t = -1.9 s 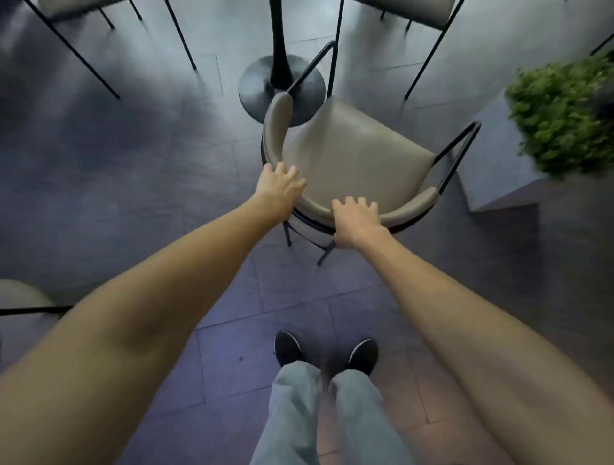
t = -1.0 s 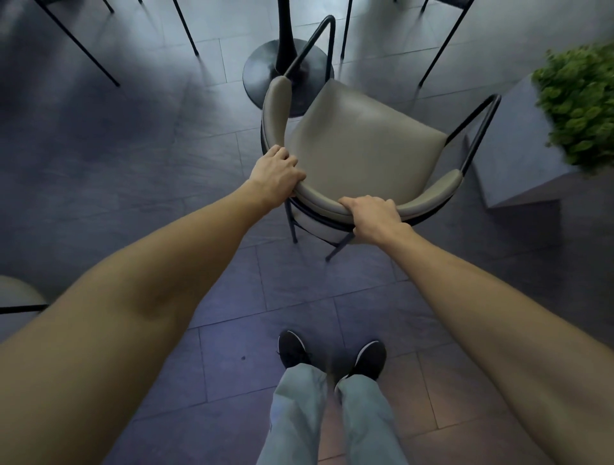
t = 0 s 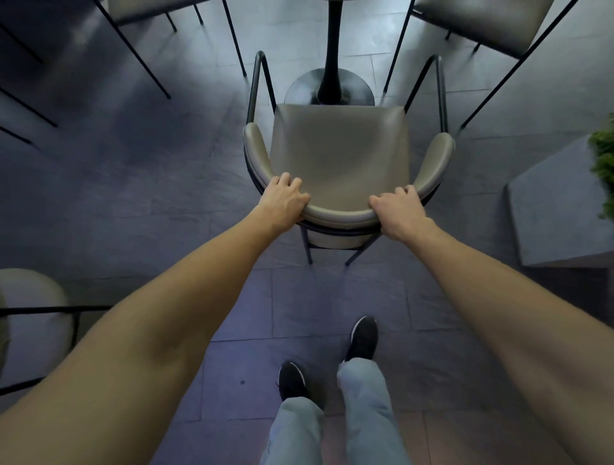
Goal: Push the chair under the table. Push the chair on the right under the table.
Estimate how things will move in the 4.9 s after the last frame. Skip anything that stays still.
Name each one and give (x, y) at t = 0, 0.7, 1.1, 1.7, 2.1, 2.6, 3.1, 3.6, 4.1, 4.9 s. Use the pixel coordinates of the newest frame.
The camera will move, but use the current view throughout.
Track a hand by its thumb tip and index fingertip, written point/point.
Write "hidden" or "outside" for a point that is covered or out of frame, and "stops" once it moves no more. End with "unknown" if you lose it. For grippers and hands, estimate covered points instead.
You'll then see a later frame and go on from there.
beige chair with black metal frame: (341, 165) (339, 122) (337, 103) (337, 97) (382, 77) stops
left hand: (300, 211)/(300, 200) (301, 153)/(306, 135) (297, 122)/(302, 104) (315, 110)/(312, 99) outside outside outside outside outside outside
right hand: (388, 217)/(378, 207) (394, 140)/(384, 137) (386, 118)/(375, 113) (386, 115)/(379, 103) outside outside outside outside outside outside

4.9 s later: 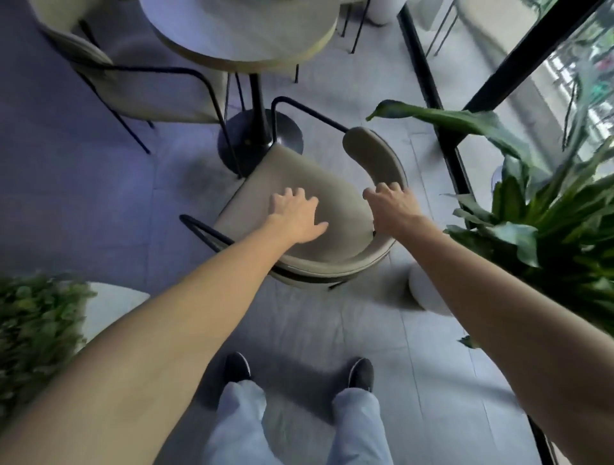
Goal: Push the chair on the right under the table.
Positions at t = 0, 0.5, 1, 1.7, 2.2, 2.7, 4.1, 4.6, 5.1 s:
beige chair with black metal frame: (307, 206) (307, 206) (301, 209) (324, 188) (317, 172) (308, 163) (303, 147) (307, 163) (307, 163)
left hand: (326, 223)/(308, 203) (383, 276)/(352, 261) (351, 265)/(351, 258) (336, 237)/(341, 230) (319, 218)/(328, 204) (298, 193)/(307, 184) (338, 163)/(325, 154) (367, 47)/(348, 44) outside
right hand: (380, 216)/(369, 195) (404, 239)/(388, 230) (396, 222)/(390, 224) (407, 220)/(402, 221) (391, 199)/(382, 195) (369, 188)/(360, 189) (372, 155)/(358, 148) (400, 61)/(383, 50) outside

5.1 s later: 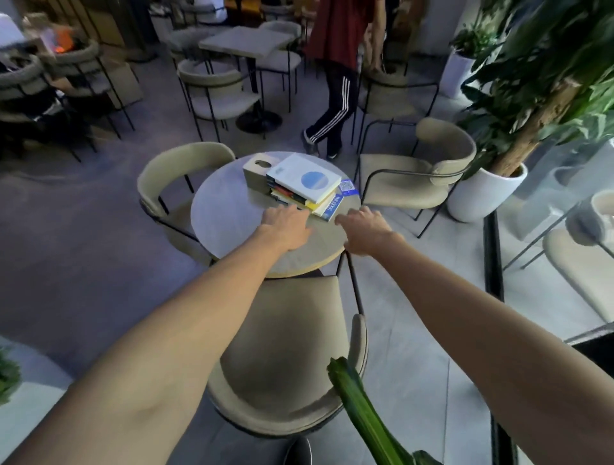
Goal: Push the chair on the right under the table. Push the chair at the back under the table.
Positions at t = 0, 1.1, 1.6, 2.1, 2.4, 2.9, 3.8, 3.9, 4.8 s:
beige chair with black metal frame: (411, 173) (411, 173) (411, 173) (406, 172) (404, 173) (386, 170) (358, 164) stops
left hand: (310, 224)/(301, 215) (462, 161)/(452, 159) (472, 147)/(465, 146) (473, 161)/(465, 157) (470, 162)/(458, 162) (445, 156)/(434, 158) (414, 146)/(402, 147) (416, 145)/(403, 148) (423, 137)/(408, 144)
right hand: (348, 241)/(339, 222) (492, 178)/(481, 170) (494, 152)/(484, 147) (484, 153)/(471, 150) (474, 157)/(462, 159) (453, 152)/(442, 157) (419, 143)/(410, 144) (420, 142)/(409, 143) (421, 127)/(411, 134)

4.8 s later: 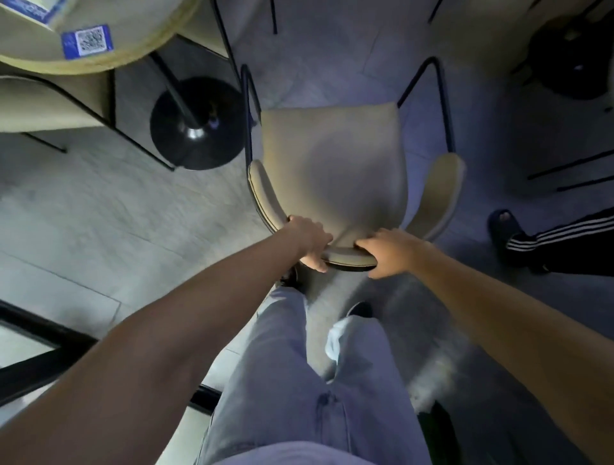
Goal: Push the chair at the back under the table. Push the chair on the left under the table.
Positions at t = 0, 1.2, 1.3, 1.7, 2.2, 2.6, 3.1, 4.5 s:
beige chair with black metal frame: (341, 180) (304, 204) (300, 203) (280, 191) (243, 173) (210, 156) (200, 151) (220, 132)
left hand: (327, 267)/(322, 238) (332, 295)/(326, 281) (330, 291)/(322, 278) (314, 272)/(300, 263) (271, 245)/(256, 240) (222, 227)/(205, 218) (204, 227)/(190, 215) outside
right hand: (371, 275)/(363, 252) (371, 279)/(355, 267) (367, 276)/(350, 264) (348, 255)/(328, 243) (304, 228)/(283, 216) (255, 214)/(244, 201) (237, 215)/(226, 202) outside

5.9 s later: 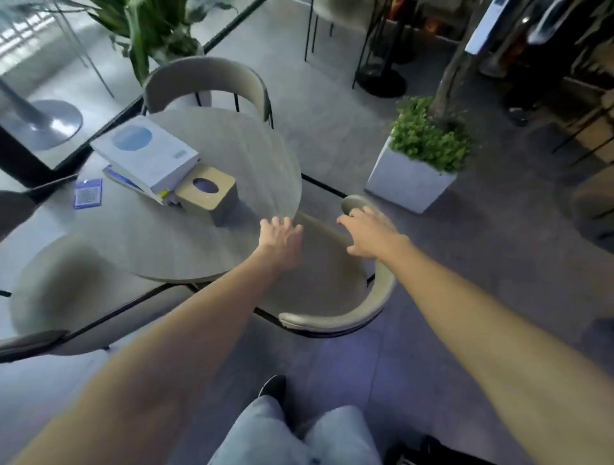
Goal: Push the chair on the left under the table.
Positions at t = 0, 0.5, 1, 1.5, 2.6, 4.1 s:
beige chair with black metal frame: (331, 278) (331, 278) (331, 278) (331, 278) (333, 272) (337, 262)
left hand: (297, 247)/(292, 233) (293, 241)/(283, 236) (325, 263)/(311, 259) (389, 284)/(366, 283) (385, 316)/(379, 309) (392, 130)/(373, 137)
right hand: (349, 246)/(344, 223) (334, 220)/(316, 204) (346, 230)/(326, 221) (387, 252)/(380, 247) (406, 275)/(394, 270) (396, 132)/(378, 127)

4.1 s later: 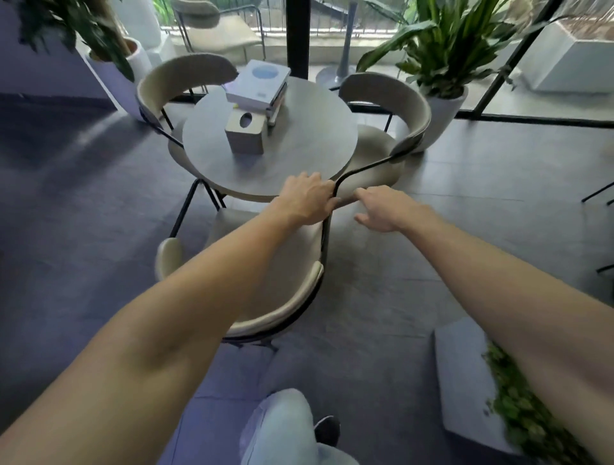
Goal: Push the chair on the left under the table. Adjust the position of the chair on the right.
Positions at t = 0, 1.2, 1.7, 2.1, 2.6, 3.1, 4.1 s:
beige chair with black metal frame: (382, 134) (382, 134) (382, 134) (382, 134) (382, 134) (381, 123) (399, 113)
left hand: (337, 198)/(328, 190) (417, 78)/(399, 79) (397, 65)/(381, 71) (403, 63)/(387, 72) (429, 98)/(420, 109) (430, 109)/(420, 110) (440, 108)/(430, 109)
right hand: (356, 215)/(357, 200) (443, 73)/(432, 60) (425, 62)/(406, 52) (418, 65)/(398, 62) (420, 87)/(411, 96) (412, 92)/(410, 102) (423, 90)/(421, 100)

